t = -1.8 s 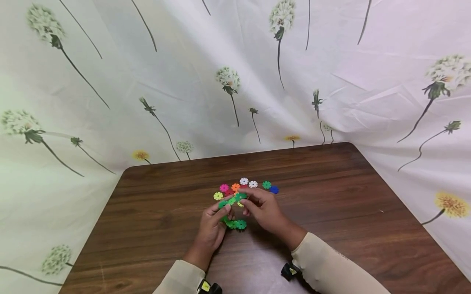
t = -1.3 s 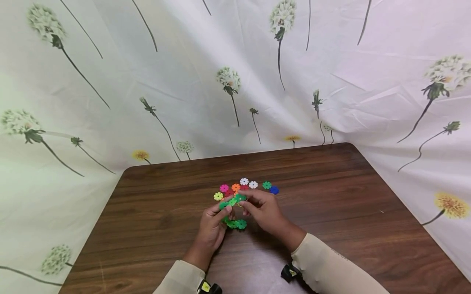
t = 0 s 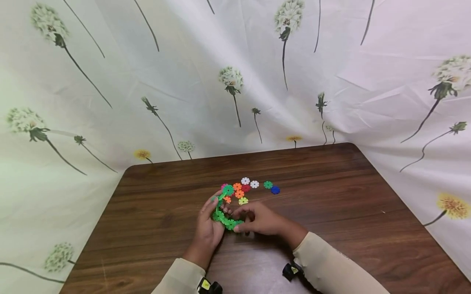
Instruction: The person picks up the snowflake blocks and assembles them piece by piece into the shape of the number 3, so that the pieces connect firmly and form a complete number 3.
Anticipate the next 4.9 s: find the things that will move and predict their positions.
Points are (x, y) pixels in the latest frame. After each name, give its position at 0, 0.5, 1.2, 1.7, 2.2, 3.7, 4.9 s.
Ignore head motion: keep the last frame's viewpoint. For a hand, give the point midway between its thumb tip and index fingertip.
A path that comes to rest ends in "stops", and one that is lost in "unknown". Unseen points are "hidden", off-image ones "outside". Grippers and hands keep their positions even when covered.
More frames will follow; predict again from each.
dark green snowflake block: (268, 185) (268, 185) (268, 185) (268, 185) (268, 185) (268, 184) (244, 192)
right hand: (224, 222) (227, 219) (229, 218) (231, 217) (237, 206) (257, 183) (234, 192)

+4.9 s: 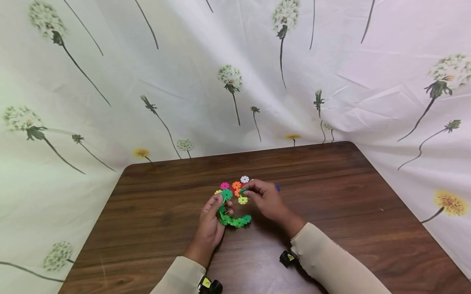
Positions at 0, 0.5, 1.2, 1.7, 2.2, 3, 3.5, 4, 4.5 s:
dark green snowflake block: (243, 191) (239, 193) (238, 196) (239, 197) (235, 195) (223, 197) stops
left hand: (214, 195) (216, 196) (219, 199) (221, 201) (218, 198) stops
right hand: (233, 192) (230, 194) (229, 196) (230, 198) (230, 191) (224, 199) (216, 211) (217, 213) (221, 207)

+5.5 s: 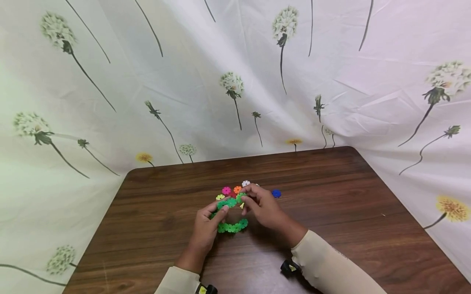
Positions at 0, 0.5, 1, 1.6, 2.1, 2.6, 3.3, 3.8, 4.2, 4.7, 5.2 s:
right hand: (230, 196) (230, 200) (229, 199) (235, 192) (238, 188) (242, 186) (247, 191) (236, 203) (234, 205) (237, 205) (237, 195)

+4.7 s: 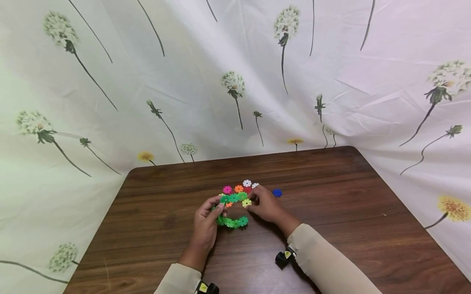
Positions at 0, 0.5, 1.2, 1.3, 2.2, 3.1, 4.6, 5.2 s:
light green snowflake block: (242, 196) (244, 198) (248, 205) (250, 206) (251, 211) hidden (249, 206) hidden
yellow snowflake block: (247, 203) (248, 196) (232, 190) (230, 193) (227, 203) (226, 204) (226, 199) (228, 198)
left hand: (214, 201) (215, 203) (218, 205) (219, 205) (221, 208) (219, 208) (222, 202) (224, 203)
right hand: (238, 204) (238, 194) (223, 186) (220, 188) (216, 199) (215, 212) (221, 205) (222, 205)

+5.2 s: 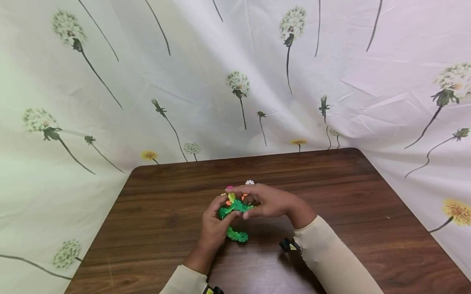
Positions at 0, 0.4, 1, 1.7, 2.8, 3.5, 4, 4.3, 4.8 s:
yellow snowflake block: (232, 198) (231, 197) (230, 197) (231, 199) (228, 197) (227, 199) (222, 199) stops
left hand: (228, 203) (224, 200) (223, 199) (226, 201) (223, 199) (220, 197) (213, 198) stops
right hand: (225, 205) (224, 204) (226, 202) (227, 204) (226, 200) (232, 194) (258, 182) (266, 188) (268, 191)

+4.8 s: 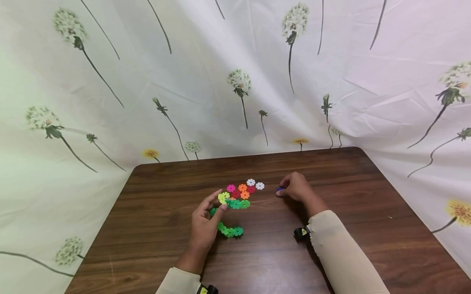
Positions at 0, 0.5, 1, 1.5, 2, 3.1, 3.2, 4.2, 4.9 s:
yellow snowflake block: (223, 198) (224, 198) (227, 200) (230, 202) (230, 202) (233, 204) stops
blue snowflake block: (280, 190) (277, 191) (261, 186) (254, 184) (248, 186) (230, 195) (229, 196) (230, 197) (230, 201)
left hand: (215, 197) (215, 197) (217, 199) (221, 200) (221, 200) (225, 203) (225, 203) (228, 205) (229, 205)
right hand: (269, 190) (266, 188) (252, 185) (246, 185) (239, 186) (220, 193) (220, 194) (222, 197) (223, 201)

